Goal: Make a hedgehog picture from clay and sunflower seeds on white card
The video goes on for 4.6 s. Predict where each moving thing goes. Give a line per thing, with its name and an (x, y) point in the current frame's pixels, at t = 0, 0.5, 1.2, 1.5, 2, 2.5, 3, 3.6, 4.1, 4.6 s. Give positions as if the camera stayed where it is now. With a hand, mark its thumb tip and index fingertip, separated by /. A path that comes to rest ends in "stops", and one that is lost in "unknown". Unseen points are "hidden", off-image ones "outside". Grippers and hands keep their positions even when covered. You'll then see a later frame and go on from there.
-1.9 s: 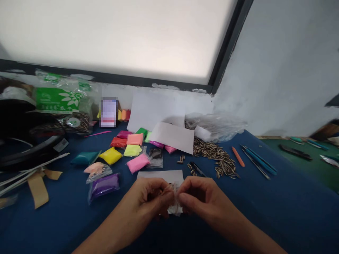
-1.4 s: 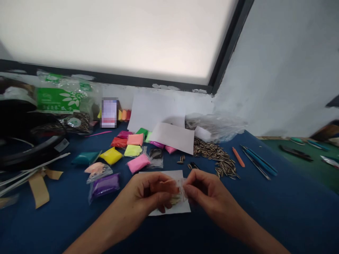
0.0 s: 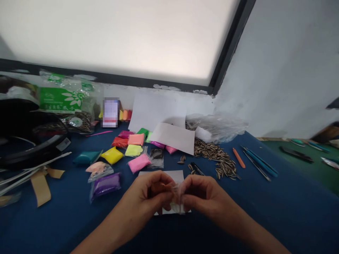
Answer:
small plastic bag of orange-brown clay: (169, 193) (175, 174) (172, 179) (170, 185) (170, 185) (169, 189) (170, 189) (169, 191) (163, 181) (138, 191)
left hand: (178, 194)/(176, 191) (176, 188)/(171, 187) (173, 186)/(168, 159) (177, 178)/(172, 181) (177, 184)/(175, 181) (180, 183)/(175, 190) (180, 182)/(175, 188) (182, 183)/(178, 186) (167, 174)/(165, 167) (156, 166)/(149, 175)
right hand: (177, 201)/(179, 200) (180, 183)/(186, 185) (184, 179)/(190, 184) (182, 183)/(191, 185) (178, 193)/(174, 189) (180, 195)/(177, 200) (180, 193)/(178, 201) (180, 196)/(180, 203) (188, 181)/(188, 187) (182, 190)/(187, 186)

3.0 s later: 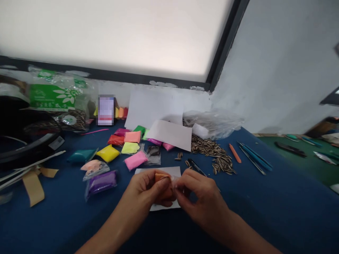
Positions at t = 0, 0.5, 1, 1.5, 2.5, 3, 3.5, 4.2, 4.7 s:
small plastic bag of orange-brown clay: (166, 185) (166, 187) (160, 177) (134, 188) (137, 190) (127, 201) (128, 204) stops
left hand: (176, 177)/(172, 184) (178, 178)/(175, 182) (163, 170)/(162, 163) (152, 162)/(146, 171) (139, 169)/(141, 169) (135, 175)/(135, 180) (136, 177)/(136, 181) stops
right hand: (177, 189)/(175, 197) (177, 191)/(177, 198) (185, 176)/(185, 182) (178, 185)/(183, 181) (179, 177)/(179, 187) (181, 180)/(177, 182) (179, 185)/(180, 186) (177, 188)/(180, 186) (183, 180)/(185, 187)

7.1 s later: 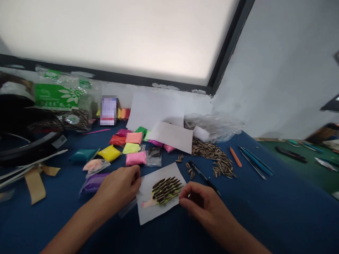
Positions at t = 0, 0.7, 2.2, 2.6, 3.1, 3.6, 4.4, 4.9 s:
small plastic bag of orange-brown clay: (128, 207) (129, 208) (129, 209) (129, 208) (128, 208) (129, 209) (129, 208) (146, 186)
small piece of orange-brown clay: (180, 200) (176, 199) (171, 197) (172, 199) stops
left hand: (137, 178)/(136, 183) (137, 177)/(136, 182) (138, 177)/(137, 182) (138, 177)/(137, 182) (138, 177)/(137, 182) (138, 177)/(137, 182) (138, 176)/(137, 182) (153, 164)/(154, 168)
right hand: (179, 197)/(181, 203) (181, 200)/(174, 203) (179, 201)/(173, 203) (180, 206)/(172, 203) (180, 209)/(171, 200) (181, 208)/(171, 200) (182, 209)/(173, 202) (179, 209)/(179, 222)

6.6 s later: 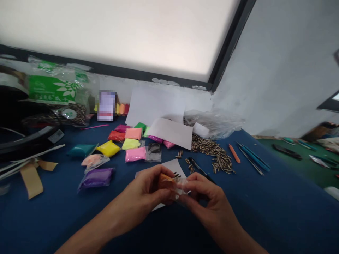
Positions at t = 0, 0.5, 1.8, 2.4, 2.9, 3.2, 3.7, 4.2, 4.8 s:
small plastic bag of orange-brown clay: (172, 188) (170, 190) (154, 186) (132, 192) (131, 197) (133, 197) (131, 198) (131, 202) (130, 201)
small piece of orange-brown clay: hidden hidden (184, 184) (184, 194) (182, 191) (188, 190) (187, 188) (180, 191) (177, 195)
left hand: (178, 193)/(176, 180) (181, 193)/(174, 183) (165, 161)/(161, 172) (152, 168)/(145, 175) (150, 172)/(149, 174) (152, 172)/(152, 173) (150, 172)/(149, 175) (144, 174)/(145, 172) (142, 173)/(140, 173)
right hand: (179, 194)/(175, 194) (177, 201)/(174, 200) (190, 179)/(184, 186) (183, 193)/(191, 196) (181, 187)/(178, 196) (188, 177)/(179, 190) (184, 181)/(185, 198) (180, 190)/(177, 195) (177, 197)/(178, 197)

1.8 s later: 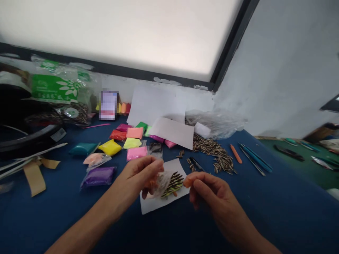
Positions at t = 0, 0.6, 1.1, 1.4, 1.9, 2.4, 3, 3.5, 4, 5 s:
small plastic bag of orange-brown clay: (156, 185) (134, 191) (132, 196) (134, 195) (133, 196) (132, 201) stops
small piece of orange-brown clay: (186, 183) (186, 194) (184, 191) (190, 189) (189, 188) (182, 191) (179, 194) (173, 200) (168, 199) (169, 197)
left hand: (167, 161)/(163, 172) (154, 168)/(146, 174) (151, 172)/(151, 173) (154, 172)/(154, 173) (152, 171)/(150, 174) (145, 174)/(147, 171) (143, 172)/(141, 172) stops
right hand: (192, 179)/(185, 186) (185, 193)/(193, 196) (183, 187)/(180, 196) (190, 177)/(180, 190) (186, 181)/(187, 198) (182, 190)/(178, 195) (179, 197)/(179, 197) (176, 199)/(172, 204) (172, 197)/(168, 203) (172, 197)/(171, 204)

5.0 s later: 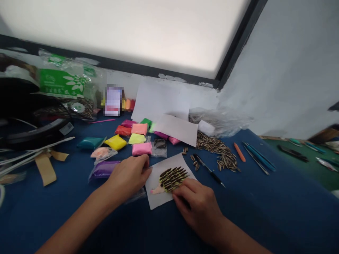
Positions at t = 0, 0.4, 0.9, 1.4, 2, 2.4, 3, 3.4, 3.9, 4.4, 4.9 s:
right hand: (177, 191)/(175, 198) (180, 195)/(172, 193) (180, 194)/(173, 196) (181, 195)/(173, 192) (178, 196)/(173, 198) (179, 192)/(173, 193) (176, 192)/(175, 196) (177, 193)/(176, 201) (180, 190)/(178, 194) (181, 196)/(170, 195) (186, 201)/(172, 194)

